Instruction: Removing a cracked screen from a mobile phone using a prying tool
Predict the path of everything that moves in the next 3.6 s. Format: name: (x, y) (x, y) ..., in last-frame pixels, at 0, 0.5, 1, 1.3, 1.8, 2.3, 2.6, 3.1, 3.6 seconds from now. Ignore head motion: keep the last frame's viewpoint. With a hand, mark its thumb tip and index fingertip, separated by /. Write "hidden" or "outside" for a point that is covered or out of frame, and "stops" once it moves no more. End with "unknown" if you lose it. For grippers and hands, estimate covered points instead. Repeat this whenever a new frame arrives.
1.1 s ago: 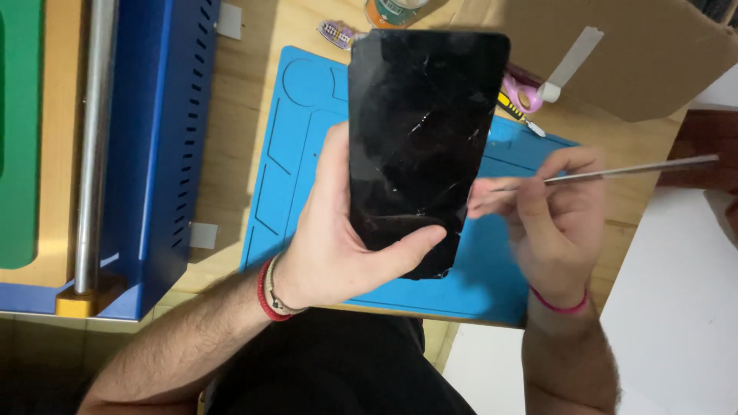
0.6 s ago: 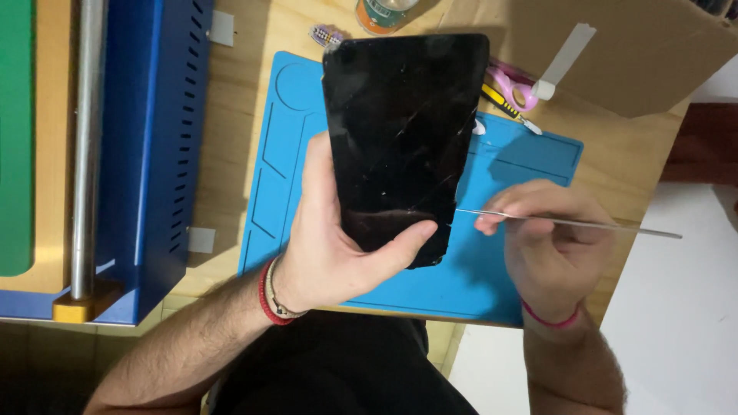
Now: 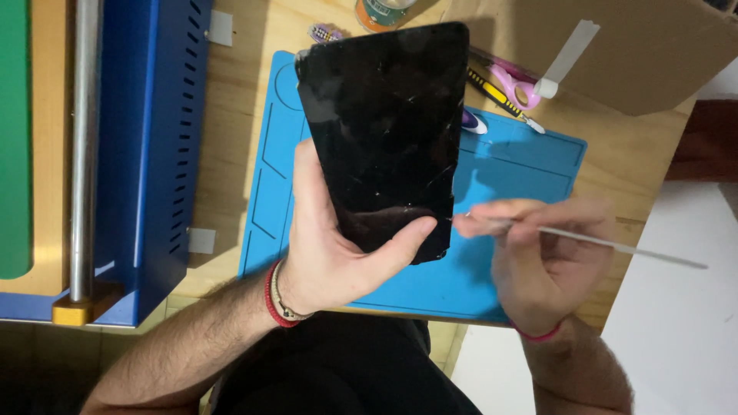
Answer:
black phone with cracked screen: (389, 141) (371, 133) (364, 130) (366, 131) (379, 137) (386, 145) stops
thin metal prying tool: (580, 237) (543, 210) (570, 178) (578, 186) (567, 280) (545, 286) (546, 289) (550, 286) (583, 280)
left hand: (425, 220)/(357, 147) (417, 213)/(344, 134) (415, 211)/(339, 130) (417, 210)/(344, 131) (426, 213)/(356, 133) (427, 219)/(357, 142) (425, 217)/(361, 149) (424, 212)/(361, 134) (426, 224)/(359, 136)
right hand: (520, 227)/(531, 219) (500, 158)/(510, 157) (518, 171)/(522, 169) (545, 188)/(540, 193) (492, 242)/(508, 245) (476, 242)/(490, 245) (476, 239)/(494, 245) (485, 244)/(500, 247) (555, 242)/(520, 200)

